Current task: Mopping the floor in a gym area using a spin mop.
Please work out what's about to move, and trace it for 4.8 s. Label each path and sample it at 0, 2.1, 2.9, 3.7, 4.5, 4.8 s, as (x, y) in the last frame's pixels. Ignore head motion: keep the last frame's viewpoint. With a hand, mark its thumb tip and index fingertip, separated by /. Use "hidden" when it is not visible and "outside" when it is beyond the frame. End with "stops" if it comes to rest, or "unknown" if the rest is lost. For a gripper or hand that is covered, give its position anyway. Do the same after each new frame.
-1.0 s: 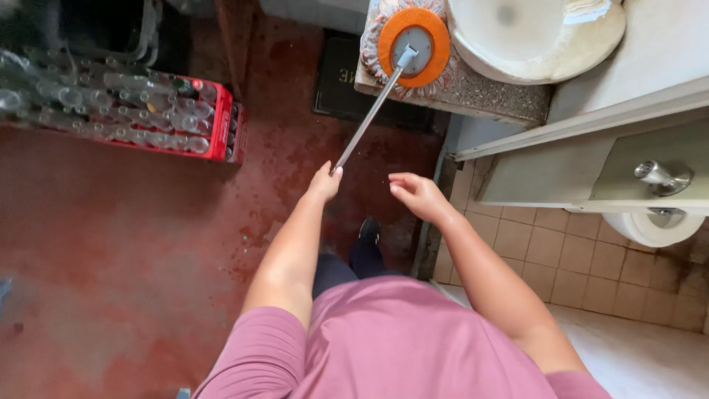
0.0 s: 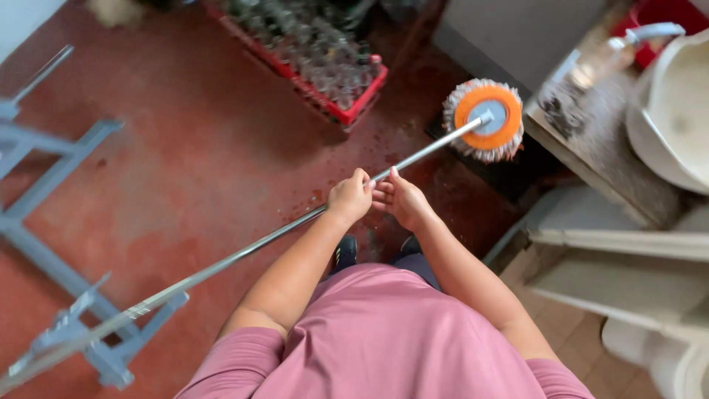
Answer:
spin mop with orange head and metal handle: (382, 176) (159, 213) (189, 223) (149, 265) (81, 339) (80, 356)
left hand: (369, 186)/(365, 184) (184, 206)/(177, 211) (183, 211)/(154, 224) (160, 241)/(133, 243) (193, 261)/(136, 281) (206, 258)/(156, 275)
right hand: (389, 167)/(378, 176) (89, 149)/(94, 142) (190, 223)/(214, 212) (210, 271)/(212, 260) (184, 292)/(181, 301) (167, 327)/(165, 336)

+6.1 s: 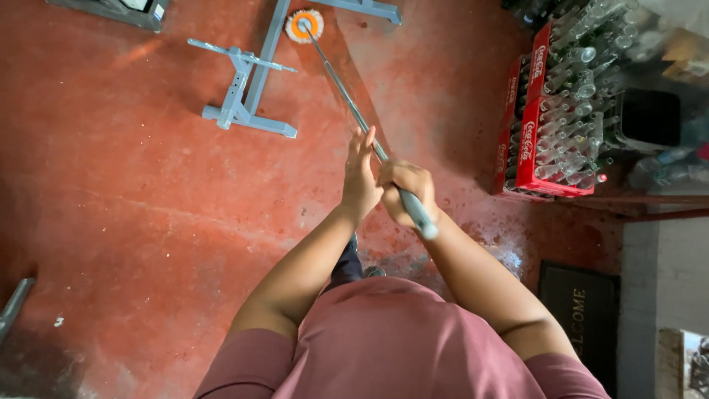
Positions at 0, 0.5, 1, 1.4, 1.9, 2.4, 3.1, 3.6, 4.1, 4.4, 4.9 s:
spin mop with orange head and metal handle: (359, 117) (365, 122) (367, 126) (381, 101) (351, 74) (324, 97) (331, 130) (381, 135) (466, 111) (434, 69) (420, 39)
left hand: (383, 167)/(372, 125) (402, 167)/(387, 140) (403, 178)/(382, 137) (394, 176)/(379, 131) (373, 150)/(362, 112) (372, 132)/(354, 119) (372, 169)/(369, 175) (409, 167)/(417, 184) (500, 161)/(483, 175) (467, 126)/(449, 141) (439, 100)/(424, 109)
right hand: (389, 177)/(380, 187) (391, 207)/(379, 214) (385, 220)/(372, 220) (395, 161)/(387, 168) (355, 149)/(348, 155) (295, 173)/(285, 176) (297, 191)/(321, 211) (366, 195)/(376, 216) (479, 167)/(486, 204) (429, 105)/(426, 139) (396, 83)/(401, 110)

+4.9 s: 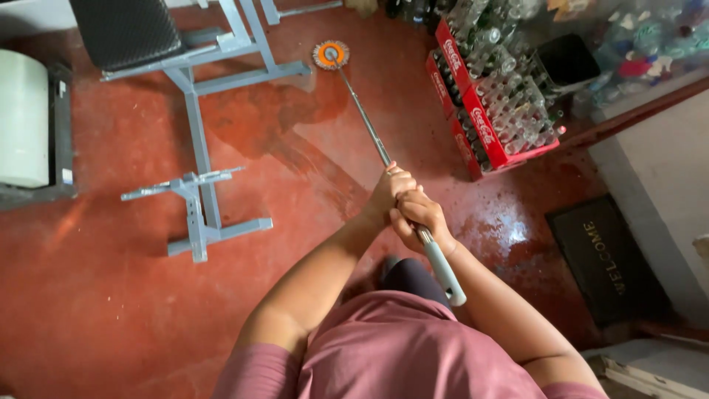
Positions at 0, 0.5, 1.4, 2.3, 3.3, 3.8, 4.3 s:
spin mop with orange head and metal handle: (381, 151) (403, 66) outside outside (402, 0) (423, 2) outside
left hand: (419, 186)/(408, 197) (433, 115)/(431, 114) (392, 12)/(378, 12) outside/(353, 0) (408, 11)/(395, 19) (415, 22)/(406, 32) (403, 11)/(396, 23)
right hand: (392, 208)/(407, 226) (422, 102)/(428, 120) outside/(376, 1) outside outside/(429, 3) outside outside

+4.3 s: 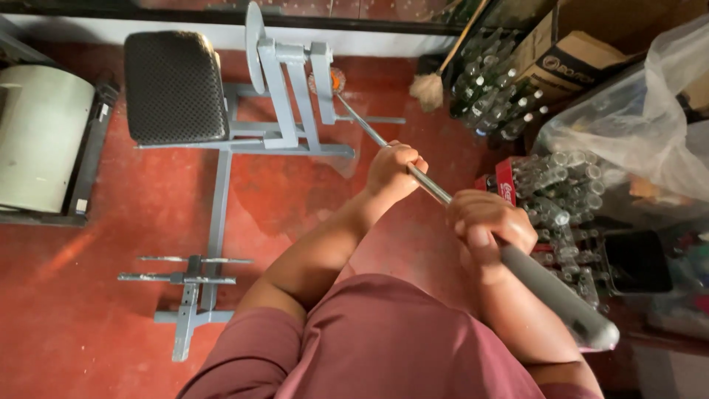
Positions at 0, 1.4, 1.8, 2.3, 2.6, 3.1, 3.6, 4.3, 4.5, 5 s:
spin mop with orange head and metal handle: (423, 180) (509, 124) (456, 141) (451, 159) (436, 165) (519, 166) (518, 186) (574, 261) (549, 235) (652, 260)
left hand: (423, 162)/(412, 172) (484, 116)/(475, 120) (433, 131)/(426, 138) (433, 142)/(420, 151) (421, 147)/(409, 153) (491, 144)/(484, 155) (500, 162)/(487, 176) (543, 227)/(543, 224) (525, 205)/(513, 209) (620, 235)/(612, 238)
right hand: (465, 224)/(455, 228) (653, 120)/(612, 142) (512, 160)/(506, 165) (510, 185)/(505, 192) (491, 195)/(484, 204) (636, 190)/(623, 201) (621, 232)/(605, 230) outside outside/(677, 312) outside

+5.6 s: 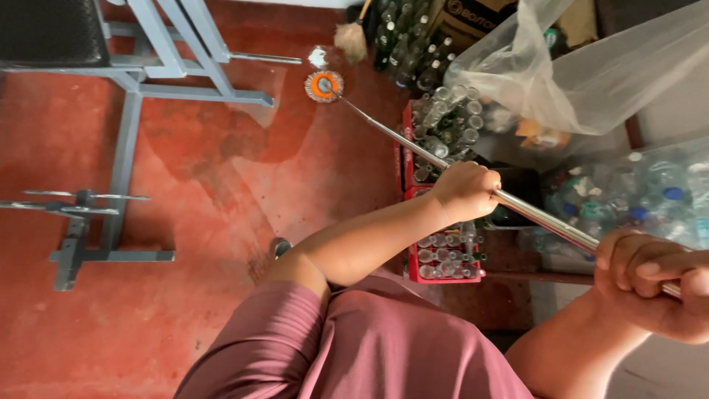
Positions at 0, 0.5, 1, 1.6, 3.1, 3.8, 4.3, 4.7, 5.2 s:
spin mop with orange head and metal handle: (434, 161) (390, 180) (392, 184) (360, 163) (390, 220) (293, 249) (233, 303) (255, 366) (253, 354)
left hand: (490, 194)/(488, 194) (391, 175)/(384, 174) (409, 171)/(398, 175) (360, 153)/(351, 157) (401, 195)/(381, 202) (326, 223)/(309, 227) (281, 256)/(266, 265) (299, 304)/(282, 315) (282, 299)/(273, 306)
right hand: (696, 273)/(656, 279) (467, 228)/(456, 236) (493, 234)/(454, 252) (422, 180)/(411, 198) (433, 293)/(411, 290) (263, 346)/(251, 338) outside outside outside

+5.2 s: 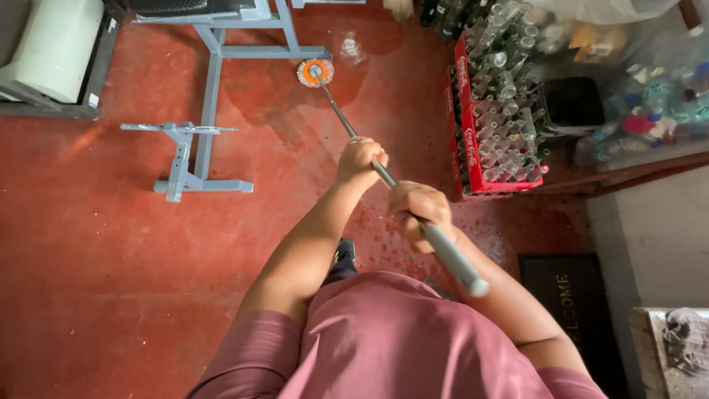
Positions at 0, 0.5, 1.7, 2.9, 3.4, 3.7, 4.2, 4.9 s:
spin mop with orange head and metal handle: (379, 168) (362, 164) (352, 157) (365, 80) (380, 32) (371, 40) (333, 52) (325, 75)
left hand: (383, 156)/(375, 165) (374, 180)/(362, 151) (384, 165)/(370, 130) (360, 130)/(378, 103) (376, 134)/(369, 89) (371, 144)/(373, 98) (348, 153)/(352, 116) (321, 155)/(335, 119)
right hand: (400, 211)/(391, 218) (383, 214)/(377, 216) (346, 202)/(326, 209) (343, 126)/(332, 120) (371, 84)/(359, 85) (359, 85)/(348, 88) (323, 104)/(309, 102) (313, 121)/(304, 113)

